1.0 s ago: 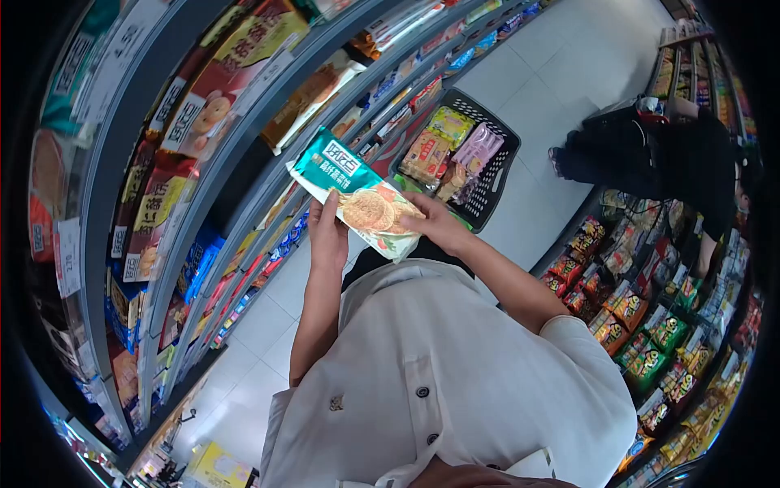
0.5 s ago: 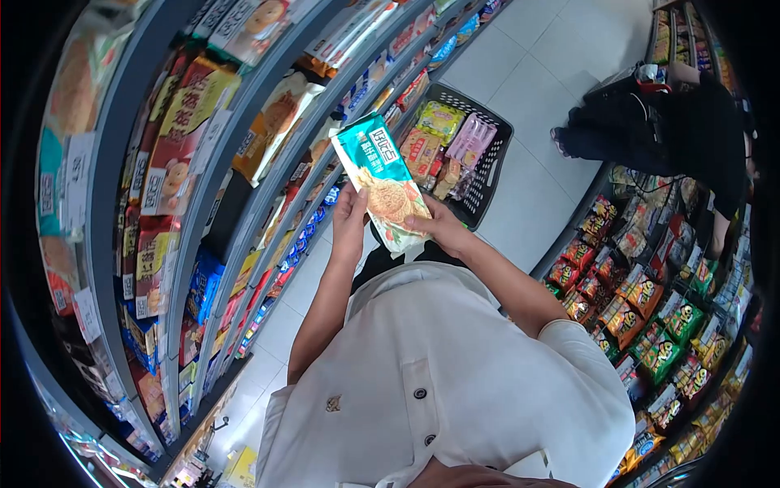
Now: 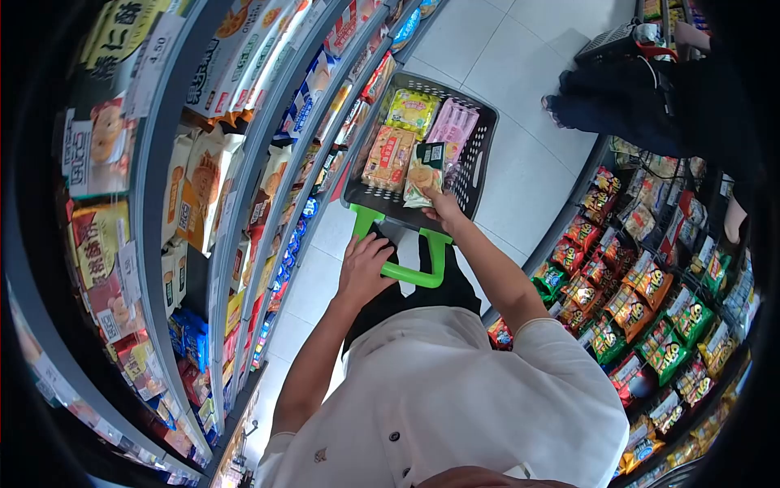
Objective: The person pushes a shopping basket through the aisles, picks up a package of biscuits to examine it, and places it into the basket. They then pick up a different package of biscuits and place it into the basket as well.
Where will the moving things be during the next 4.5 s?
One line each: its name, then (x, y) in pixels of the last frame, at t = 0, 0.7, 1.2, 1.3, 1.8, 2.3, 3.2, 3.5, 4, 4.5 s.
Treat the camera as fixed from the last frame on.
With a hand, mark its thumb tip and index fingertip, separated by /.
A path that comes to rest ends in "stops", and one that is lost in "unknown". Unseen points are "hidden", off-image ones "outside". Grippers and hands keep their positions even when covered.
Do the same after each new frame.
teal and white biscuit package: (425, 174) outside stops
black shopping basket with green handle: (423, 156) (426, 144) (436, 126) (438, 123) (453, 100) (483, 64) (516, 20) (524, 7) outside outside
left hand: (394, 277)/(392, 250) (387, 249)/(389, 243) (391, 221)/(390, 219) (391, 215)/(390, 213) (406, 170)/(405, 166) (439, 104)/(436, 100) (491, 21)/(487, 18) outside outside outside
right hand: (423, 188)/(426, 193) (403, 204)/(401, 207) (414, 240)/(426, 233) (415, 233)/(426, 228) (428, 191)/(438, 188) (458, 117)/(465, 116) (521, 29)/(522, 30) (535, 11)/(534, 12) outside outside

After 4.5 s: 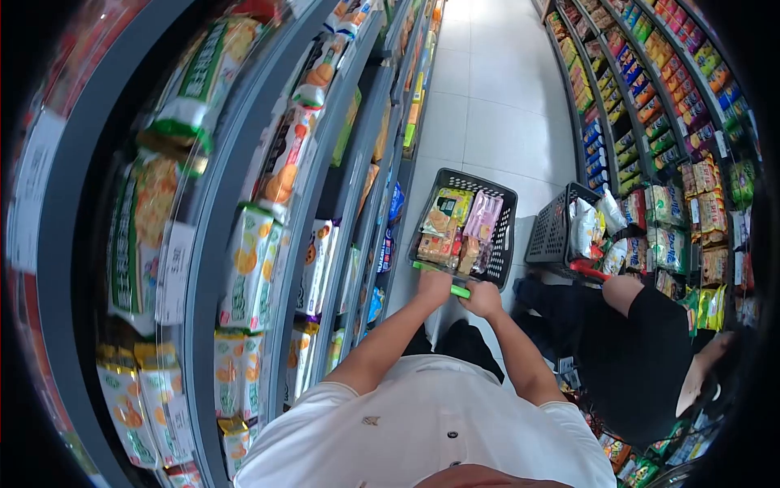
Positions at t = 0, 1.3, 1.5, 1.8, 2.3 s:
black shopping basket with green handle: (466, 229) (486, 117) (480, 104) (474, 94) (477, 81)
left hand: (444, 285)/(443, 286) (480, 162)/(476, 161) (484, 150)/(480, 148) (485, 140)/(481, 139) (483, 120)/(483, 120)
right hand: (462, 298)/(471, 294) (495, 160)/(501, 159) (495, 147)/(501, 147) (496, 136)/(501, 134) (499, 115)/(503, 114)

